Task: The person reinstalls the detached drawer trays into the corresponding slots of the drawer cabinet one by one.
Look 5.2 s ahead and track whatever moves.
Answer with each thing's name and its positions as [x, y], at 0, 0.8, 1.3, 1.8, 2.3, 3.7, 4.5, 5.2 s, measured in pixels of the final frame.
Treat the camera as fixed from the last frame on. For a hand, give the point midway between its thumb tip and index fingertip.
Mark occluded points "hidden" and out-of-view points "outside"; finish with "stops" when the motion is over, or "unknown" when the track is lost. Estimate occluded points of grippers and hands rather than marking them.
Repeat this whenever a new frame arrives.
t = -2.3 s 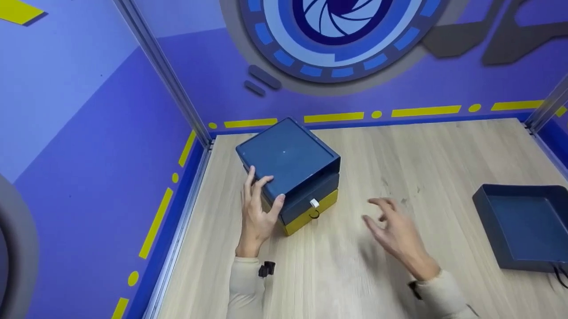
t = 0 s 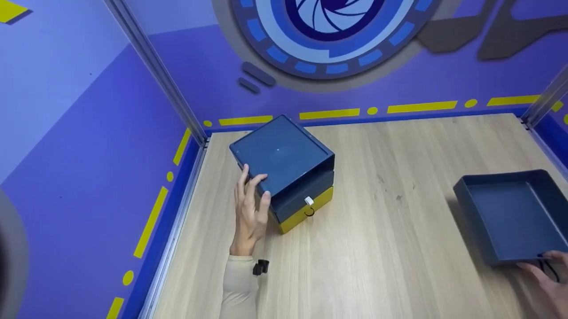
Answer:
dark blue drawer tray with black loop handle: hidden [446, 212] [418, 213] [385, 219] [357, 219] [326, 209] [322, 206] [319, 201]

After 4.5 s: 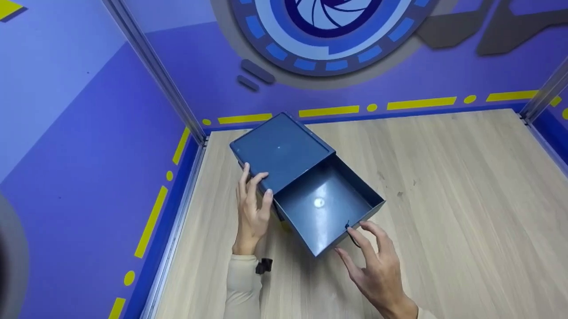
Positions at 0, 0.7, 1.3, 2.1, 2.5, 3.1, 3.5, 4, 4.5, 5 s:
dark blue drawer tray with black loop handle: [325, 203] [321, 198] [319, 196] [314, 190] [313, 187] [311, 187] [309, 185] [306, 184] stops
right hand: [345, 240] [340, 234] [337, 229] [327, 220] [322, 215] [317, 212] [311, 208] [305, 204] [303, 202] [302, 199]

